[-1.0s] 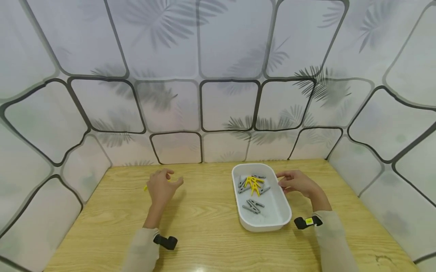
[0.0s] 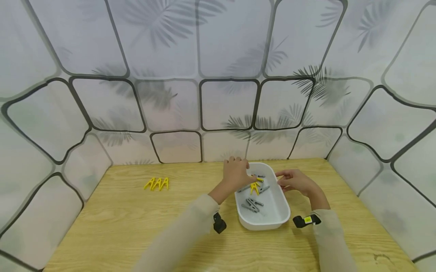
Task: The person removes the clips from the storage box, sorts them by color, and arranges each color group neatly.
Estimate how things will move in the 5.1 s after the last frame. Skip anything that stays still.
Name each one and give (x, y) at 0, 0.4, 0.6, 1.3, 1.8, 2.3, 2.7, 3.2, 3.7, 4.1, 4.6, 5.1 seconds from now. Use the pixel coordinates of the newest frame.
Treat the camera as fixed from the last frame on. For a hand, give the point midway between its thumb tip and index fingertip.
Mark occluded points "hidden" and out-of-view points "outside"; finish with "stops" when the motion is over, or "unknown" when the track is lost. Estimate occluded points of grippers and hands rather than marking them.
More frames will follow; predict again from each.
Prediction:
yellow clothes clip: (254, 188) (254, 188) (254, 188) (254, 188) (253, 186) (253, 186) (252, 185) (253, 189) (254, 191) (255, 189) (248, 180) (235, 174)
left hand: (252, 173) (260, 172) (261, 171) (255, 187) (251, 191) (253, 190) (251, 192) (250, 193) (250, 192) (249, 190) (244, 183) (231, 178)

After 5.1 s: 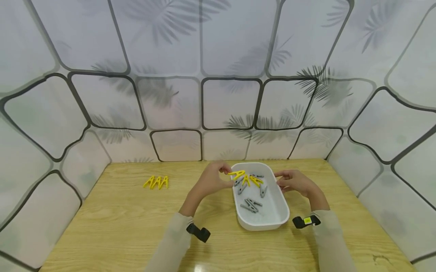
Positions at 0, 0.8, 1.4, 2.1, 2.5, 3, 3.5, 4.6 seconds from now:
yellow clothes clip: (237, 175) (202, 166) (183, 170) (174, 176) (173, 178) stops
left hand: (232, 178) (201, 172) (184, 175) (175, 180) (173, 183) stops

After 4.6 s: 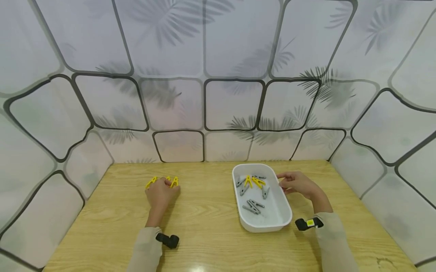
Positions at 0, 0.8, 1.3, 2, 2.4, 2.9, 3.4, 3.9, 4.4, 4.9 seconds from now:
left hand: (174, 187) (176, 183) (179, 176) (199, 171) (219, 168) (246, 165) (258, 173) (264, 181) (263, 182) (261, 184)

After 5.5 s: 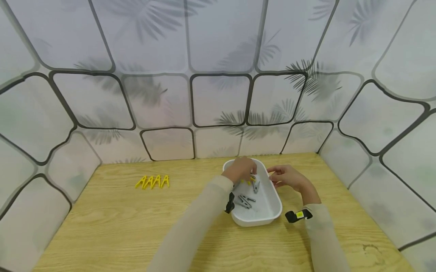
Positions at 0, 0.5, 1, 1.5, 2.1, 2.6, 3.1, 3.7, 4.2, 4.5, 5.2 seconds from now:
yellow clothes clip: (251, 180) (252, 180) (253, 181) (253, 182) (254, 178) (252, 174) (247, 169) (229, 164) (212, 163) (197, 161) (175, 174)
left hand: (253, 177) (251, 178) (251, 179) (251, 181) (252, 179) (250, 175) (247, 172) (226, 167) (210, 166) (195, 165) (176, 177)

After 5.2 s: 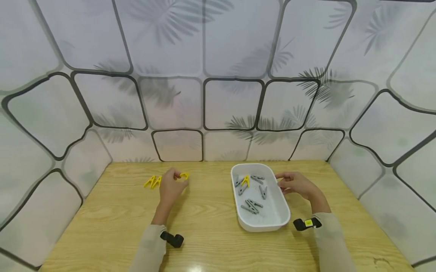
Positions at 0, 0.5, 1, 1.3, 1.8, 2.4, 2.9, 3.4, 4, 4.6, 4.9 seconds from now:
left hand: (185, 178) (181, 182) (179, 184) (180, 186) (181, 186) (182, 186) (182, 185) (183, 182) (183, 179) (199, 176) (215, 168)

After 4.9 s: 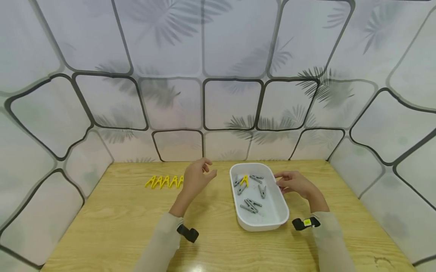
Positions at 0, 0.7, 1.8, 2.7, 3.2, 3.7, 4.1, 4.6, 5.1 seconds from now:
yellow clothes clip: (245, 181) (245, 181) (247, 180) (250, 187) (252, 186) (253, 182) (250, 177) (246, 169) (229, 163)
left hand: (215, 168) (249, 170) (245, 184) (247, 189) (248, 187) (249, 183) (247, 180) (242, 172) (225, 167)

